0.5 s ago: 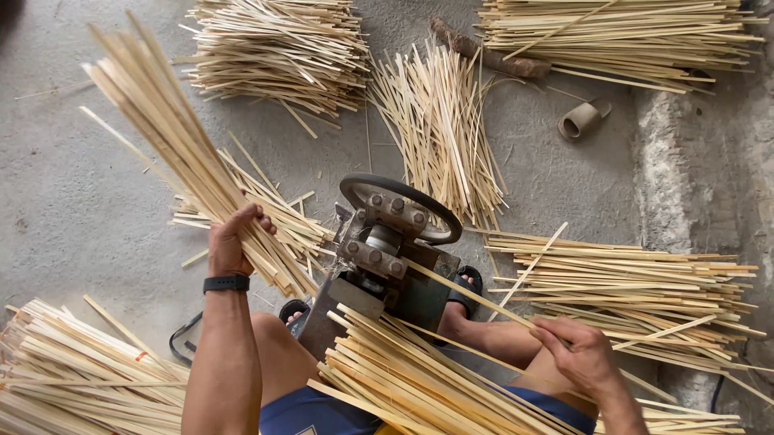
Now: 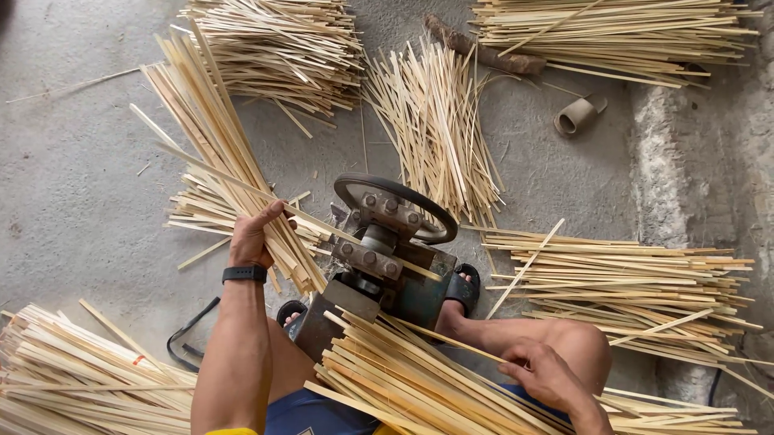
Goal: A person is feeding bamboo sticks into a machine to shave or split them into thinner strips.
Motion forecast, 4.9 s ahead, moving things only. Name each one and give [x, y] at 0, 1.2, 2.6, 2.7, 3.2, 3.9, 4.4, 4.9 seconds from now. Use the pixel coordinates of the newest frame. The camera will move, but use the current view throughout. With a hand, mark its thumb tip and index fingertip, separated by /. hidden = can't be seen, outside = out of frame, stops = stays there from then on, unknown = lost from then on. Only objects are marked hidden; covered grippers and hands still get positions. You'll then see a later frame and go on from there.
bundle of shaved bamboo strips: [236, 169] [233, 154] [235, 146] [223, 146] [206, 152] [204, 134] [527, 259] outside
single bamboo strip: [502, 360] [230, 182] hidden hidden hidden hidden hidden hidden
single bamboo strip: hidden hidden [220, 169] [179, 148] hidden hidden hidden hidden
single bamboo strip: hidden hidden hidden [493, 373] [529, 318] [182, 134] hidden hidden
left hand: [278, 205]/[281, 203] [285, 202]/[283, 196] [284, 201]/[282, 191] [273, 197]/[268, 182] [263, 200]/[254, 189] [262, 174]/[250, 159] [445, 355]/[448, 308] outside
right hand: [504, 366]/[504, 355] [504, 368]/[504, 357] [479, 385]/[481, 379] [491, 378]/[490, 373] [524, 329]/[526, 314] [494, 360]/[499, 343] outside/[501, 339] outside

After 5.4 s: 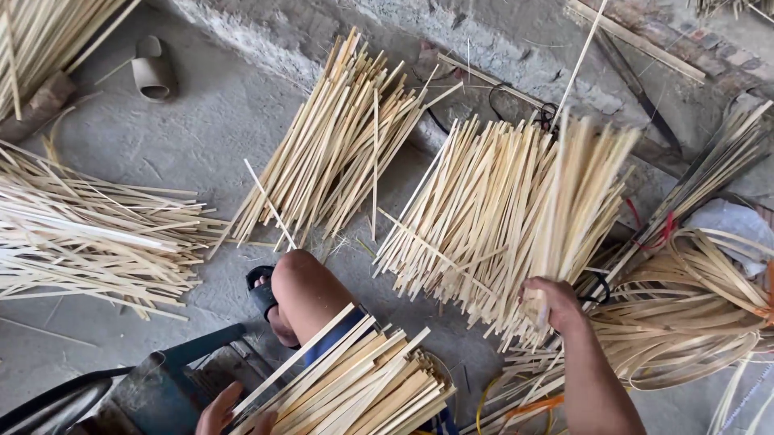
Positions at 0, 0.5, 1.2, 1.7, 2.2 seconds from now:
bundle of shaved bamboo strips: [574, 217] [553, 230] [375, 251] hidden hidden
large bundle of yellow bamboo sticks: [339, 393] [341, 404] [344, 409] outside [286, 397]
left hand: [267, 407]/[231, 386] [273, 429]/[240, 405] outside outside outside
right hand: [528, 278]/[523, 282] [496, 274]/[550, 273] [261, 335]/[245, 307] outside unknown

